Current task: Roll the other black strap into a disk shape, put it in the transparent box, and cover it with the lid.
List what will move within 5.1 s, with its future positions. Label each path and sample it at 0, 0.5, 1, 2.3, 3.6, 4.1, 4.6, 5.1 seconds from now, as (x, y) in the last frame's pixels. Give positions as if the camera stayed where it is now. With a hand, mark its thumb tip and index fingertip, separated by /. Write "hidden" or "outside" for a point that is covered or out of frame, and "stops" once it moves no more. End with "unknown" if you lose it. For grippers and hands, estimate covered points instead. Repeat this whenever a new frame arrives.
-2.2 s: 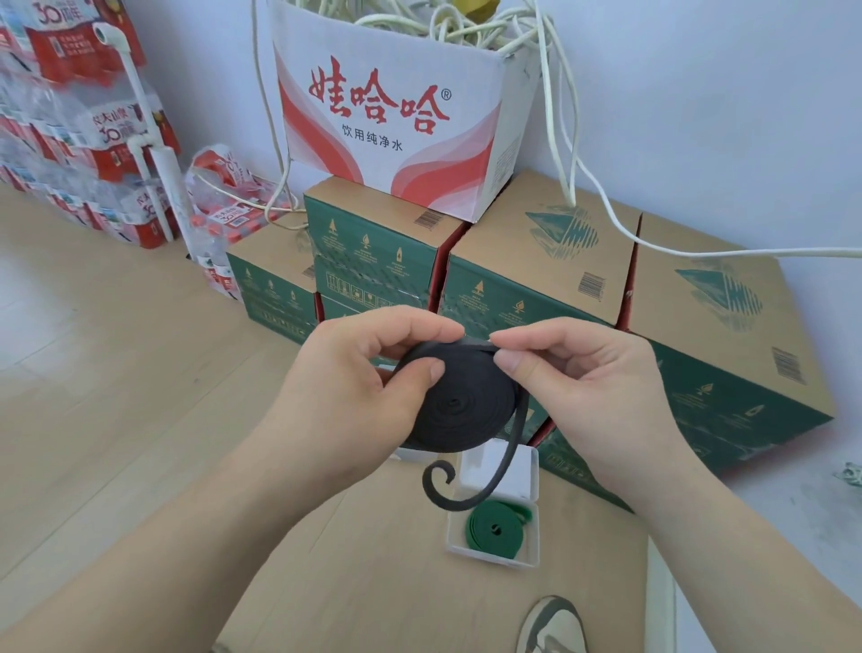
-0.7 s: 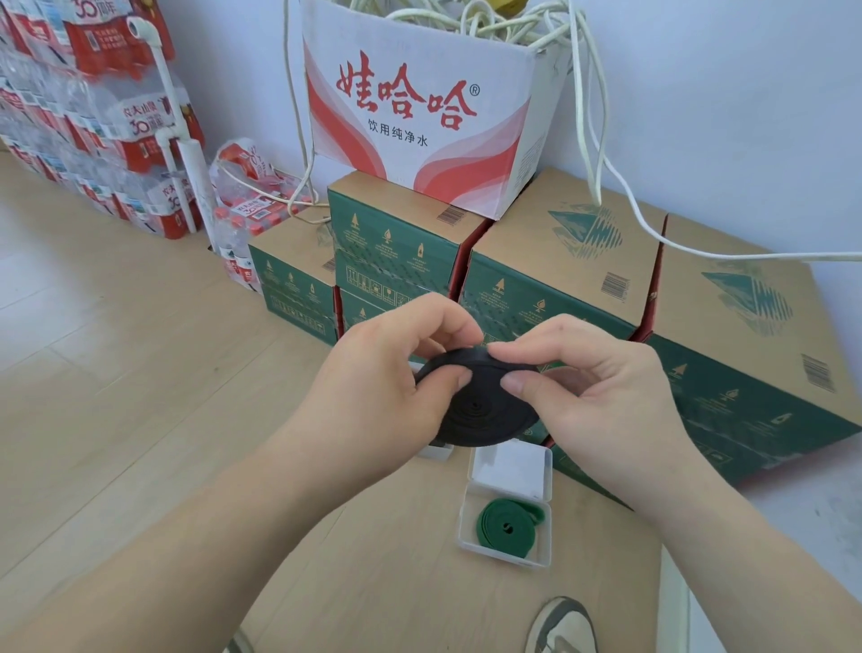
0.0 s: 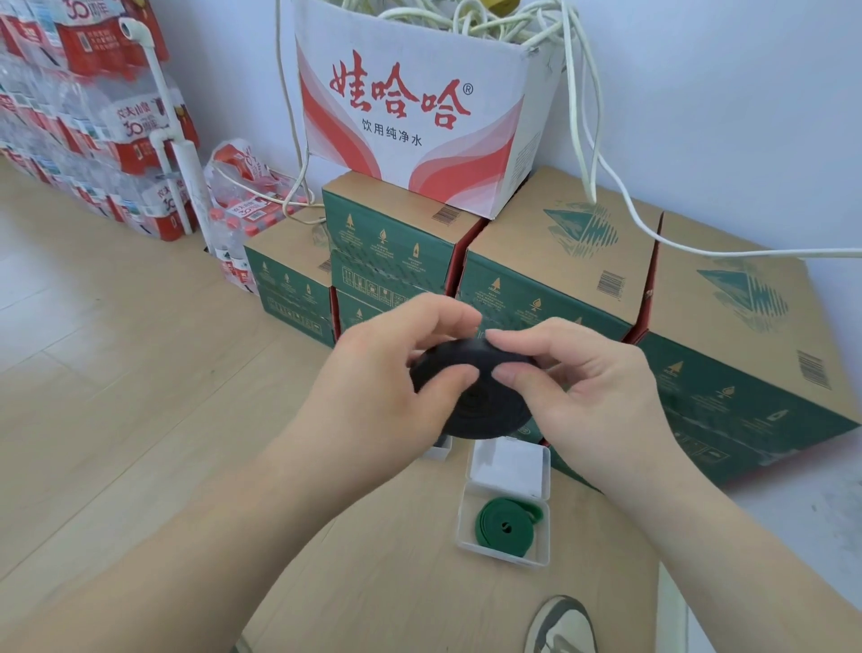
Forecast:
black rolled strap: (474, 390) (474, 377) (464, 385) (480, 400) (463, 394) (470, 409) (404, 374) (413, 397)
left hand: (465, 368)/(479, 325) (446, 349)/(446, 311) (447, 346)/(470, 313) (462, 365)/(474, 342) (443, 348)/(461, 319) (451, 356)/(452, 351) (402, 332)/(404, 329) (359, 407)/(368, 395)
right hand: (505, 368)/(489, 339) (519, 358)/(513, 324) (509, 357)/(505, 326) (500, 365)/(497, 338) (504, 363)/(506, 345) (497, 371)/(496, 350) (424, 343)/(430, 342) (424, 382)/(422, 381)

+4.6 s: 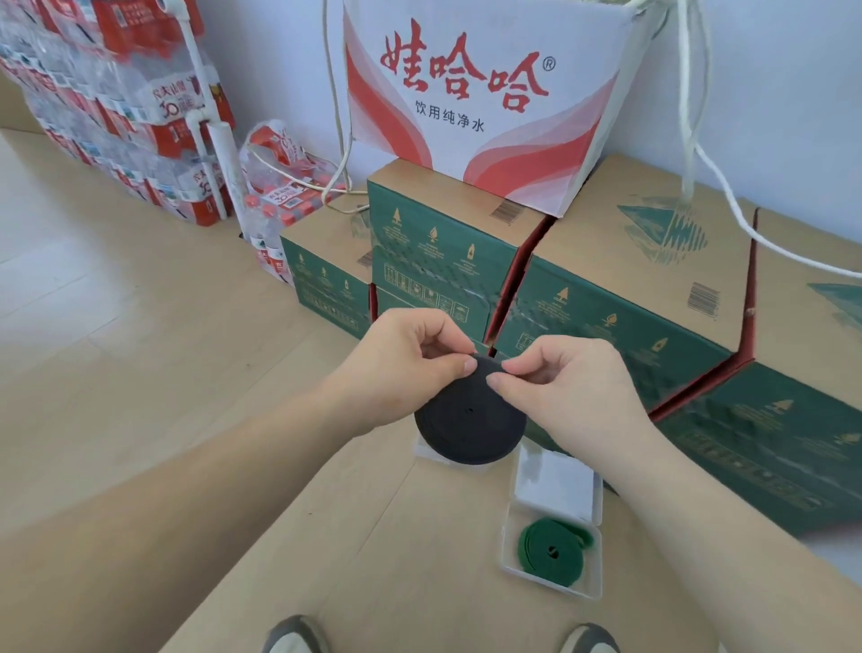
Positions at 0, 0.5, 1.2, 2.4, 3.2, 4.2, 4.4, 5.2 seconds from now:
black rolled strap: (470, 412) (458, 409) (447, 434) (448, 457) (445, 467) stops
transparent lidded box with blue-lettered label: (442, 455) (442, 455) (448, 416) (453, 431) (451, 439) stops
left hand: (467, 360)/(470, 357) (401, 417)/(409, 403) (419, 451)/(417, 430) (434, 476)/(442, 439) (434, 488)/(437, 447) (436, 495)/(438, 448) (448, 487)/(440, 449) (448, 485)/(441, 439)
right hand: (494, 375)/(503, 376) (471, 394)/(469, 393) (458, 424)/(459, 417) (459, 449)/(456, 441) (456, 456)/(450, 444) (458, 471)/(455, 446) (454, 470)/(456, 443) (459, 485)/(462, 448)

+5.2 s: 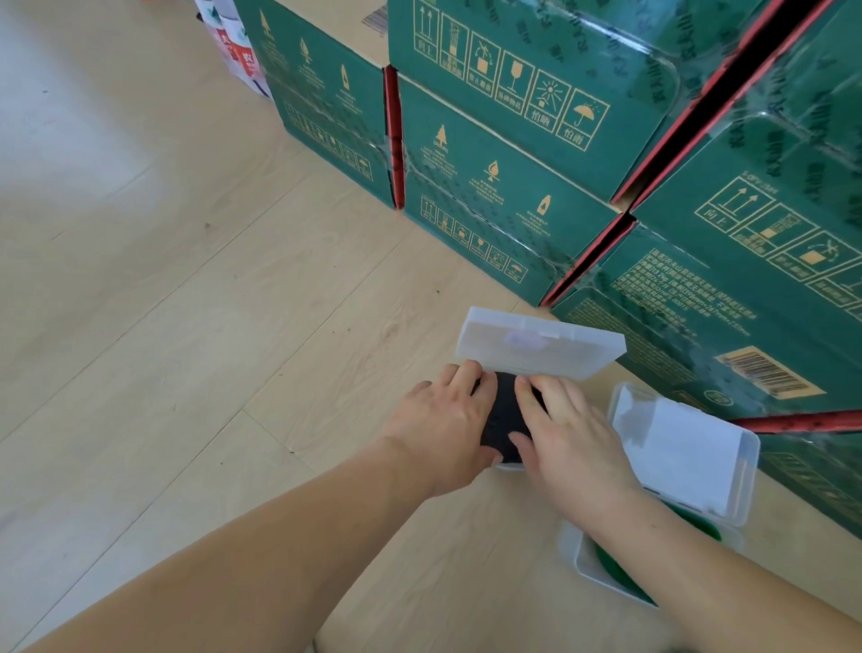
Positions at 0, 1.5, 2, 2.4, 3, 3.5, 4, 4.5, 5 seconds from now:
black rolled strap: (504, 417) (507, 423) (508, 420) (497, 446) hidden hidden hidden hidden hidden
transparent lidded box with blue-lettered label: (520, 397) (523, 403) (516, 400) (505, 419) (505, 452) (507, 435) (502, 434) (504, 433) (514, 434)
left hand: (501, 446)/(495, 371) (501, 459)/(500, 370) (479, 429)/(486, 394) (452, 432)/(433, 419) (481, 449)/(472, 400) (482, 423)/(474, 373) (463, 406)/(472, 373) (468, 404)/(473, 373) (487, 403)/(501, 372)
right hand: (517, 442)/(528, 385) (506, 462)/(519, 370) (535, 391)/(545, 364) (496, 484)/(511, 409) (503, 479)/(493, 406) (512, 426)/(498, 375) (518, 415)/(504, 370) (517, 419)/(505, 373) (537, 426)/(533, 396)

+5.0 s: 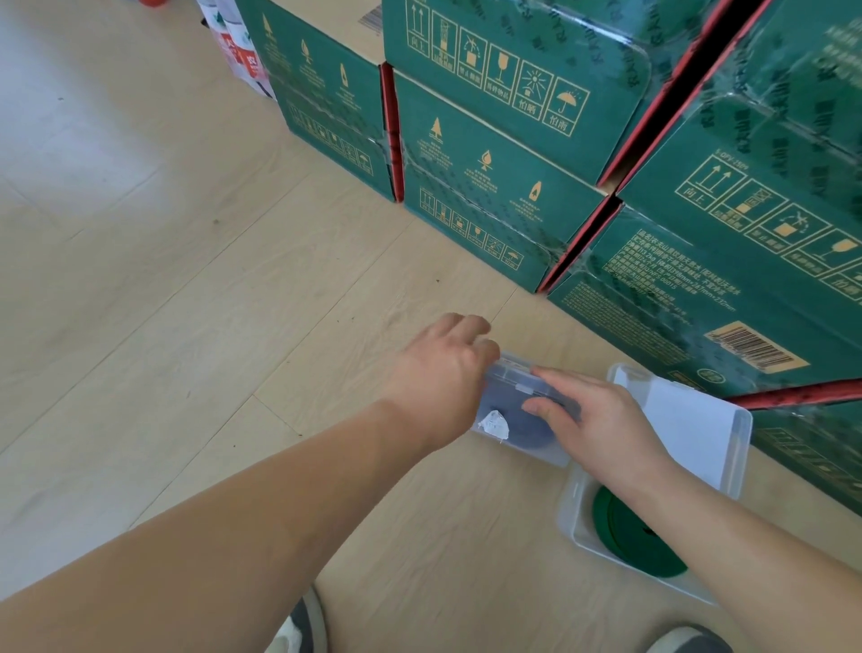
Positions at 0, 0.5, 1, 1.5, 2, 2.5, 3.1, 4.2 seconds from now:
transparent lidded box with blue-lettered label: (509, 409) (535, 412) (533, 409) (511, 401) (525, 339) (542, 314) (537, 317) (535, 318)
transparent lidded box with green strap: (657, 482) (657, 482) (657, 482) (657, 482) (657, 482) (670, 484) (665, 540) (666, 399)
left hand: (484, 381)/(497, 352) (501, 406)/(529, 360) (490, 430)/(518, 385) (483, 451)/(498, 413) (518, 372)/(517, 332) (534, 346)/(529, 306) (560, 465)/(599, 456) (520, 401)/(551, 346)
right hand: (532, 403)/(528, 376) (574, 420)/(553, 377) (539, 435)/(555, 401) (519, 455)/(530, 418) (546, 374)/(539, 334) (638, 403)/(650, 367) (622, 591)/(637, 513) (611, 407)/(603, 356)

